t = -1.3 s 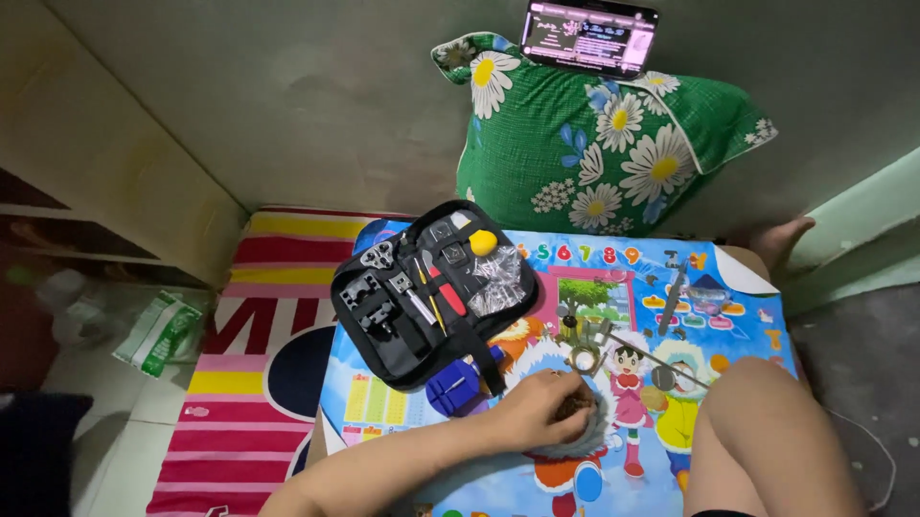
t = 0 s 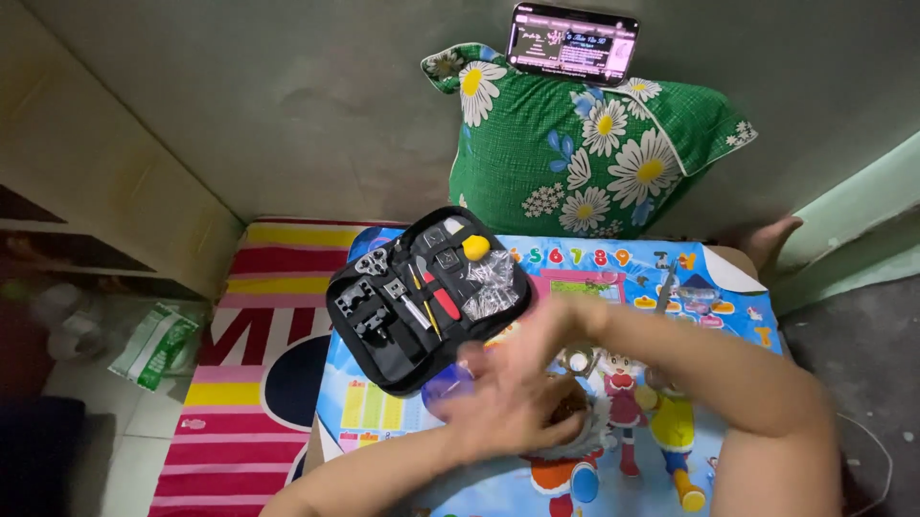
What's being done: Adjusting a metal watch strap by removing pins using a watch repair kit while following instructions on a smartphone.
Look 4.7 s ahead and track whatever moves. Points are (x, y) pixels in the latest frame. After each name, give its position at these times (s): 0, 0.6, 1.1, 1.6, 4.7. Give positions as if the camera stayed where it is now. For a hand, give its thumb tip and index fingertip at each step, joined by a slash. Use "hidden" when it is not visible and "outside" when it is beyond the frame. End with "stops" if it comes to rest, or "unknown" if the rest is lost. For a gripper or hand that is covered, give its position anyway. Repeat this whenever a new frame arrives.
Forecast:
left hand: (579, 412)/(564, 402) (586, 425)/(581, 414) (589, 425)/(580, 418) stops
right hand: (483, 221)/(458, 231) (596, 97)/(636, 51) (572, 116)/(613, 57) (560, 105)/(601, 90) (533, 127)/(561, 81)

